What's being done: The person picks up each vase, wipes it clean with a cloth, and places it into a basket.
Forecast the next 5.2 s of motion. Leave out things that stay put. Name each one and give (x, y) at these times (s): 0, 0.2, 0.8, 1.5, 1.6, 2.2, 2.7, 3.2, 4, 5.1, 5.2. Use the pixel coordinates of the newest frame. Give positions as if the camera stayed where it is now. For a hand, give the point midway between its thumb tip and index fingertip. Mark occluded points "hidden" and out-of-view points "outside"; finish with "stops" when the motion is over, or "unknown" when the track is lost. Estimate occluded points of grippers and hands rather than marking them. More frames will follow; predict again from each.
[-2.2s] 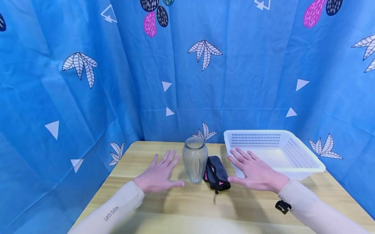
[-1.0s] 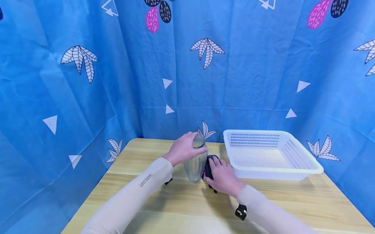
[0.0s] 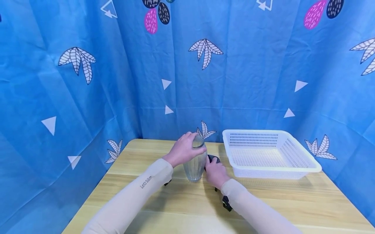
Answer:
dark gray and pink cloth: (213, 168) (212, 166) (213, 164) (212, 159) (213, 159) (212, 159) (211, 163) (208, 175) (210, 156) (210, 172) (210, 174)
right hand: (205, 164) (208, 162) (215, 153) (208, 146) (211, 145) (208, 147) (210, 151) (205, 162) (207, 146) (206, 160) (206, 162)

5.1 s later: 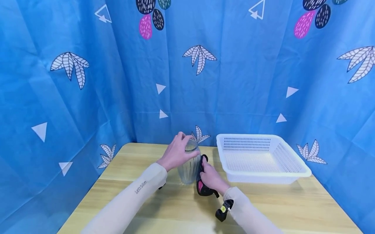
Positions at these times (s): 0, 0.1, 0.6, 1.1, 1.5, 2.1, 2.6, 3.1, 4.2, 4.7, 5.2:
dark gray and pink cloth: (204, 177) (204, 179) (204, 173) (205, 159) (206, 174) (207, 174) (206, 165) (206, 181) (205, 166) (206, 181) (207, 167)
right hand: (200, 164) (200, 167) (202, 161) (203, 149) (202, 161) (203, 159) (203, 153) (199, 168) (202, 153) (199, 169) (203, 154)

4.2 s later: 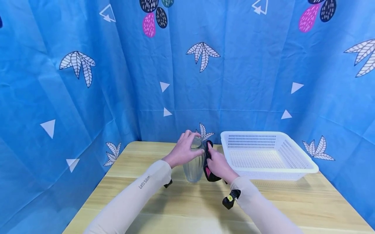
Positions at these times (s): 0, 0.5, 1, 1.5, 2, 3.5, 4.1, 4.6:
dark gray and pink cloth: (210, 162) (211, 178) (212, 164) (208, 160) (208, 180) (209, 176) (212, 171) (210, 157)
right hand: (206, 150) (204, 166) (207, 150) (205, 147) (202, 167) (204, 164) (207, 158) (206, 146)

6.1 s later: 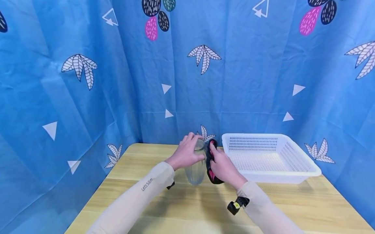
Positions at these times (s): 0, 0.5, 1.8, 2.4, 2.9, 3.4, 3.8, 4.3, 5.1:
dark gray and pink cloth: (213, 162) (211, 178) (211, 167) (212, 178) (212, 158) (211, 175) (212, 179) (213, 162) (210, 181)
right hand: (209, 150) (206, 167) (208, 156) (206, 166) (209, 145) (206, 163) (206, 167) (209, 148) (205, 170)

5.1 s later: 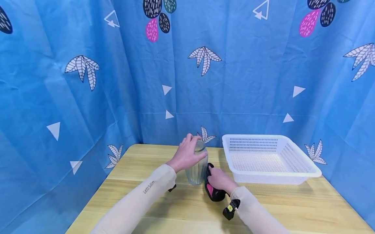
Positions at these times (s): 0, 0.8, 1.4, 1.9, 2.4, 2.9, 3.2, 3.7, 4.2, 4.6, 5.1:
dark gray and pink cloth: (212, 183) (215, 159) (214, 181) (216, 177) (214, 164) (213, 184) (216, 179) (217, 159) (216, 175) (216, 183) (217, 163)
right hand: (206, 172) (212, 147) (209, 169) (211, 163) (211, 151) (207, 173) (210, 166) (213, 147) (211, 162) (210, 171) (213, 150)

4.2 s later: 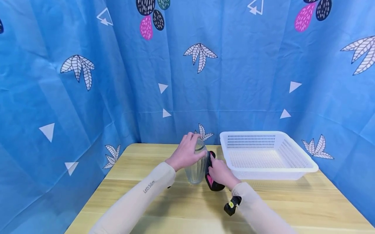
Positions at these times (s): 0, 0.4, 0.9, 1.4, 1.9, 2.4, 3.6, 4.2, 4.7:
dark gray and pink cloth: (212, 172) (213, 180) (213, 160) (212, 162) (214, 182) (214, 164) (214, 173) (213, 162) (212, 182)
right hand: (208, 160) (207, 168) (209, 148) (209, 151) (207, 170) (209, 150) (209, 160) (209, 149) (206, 172)

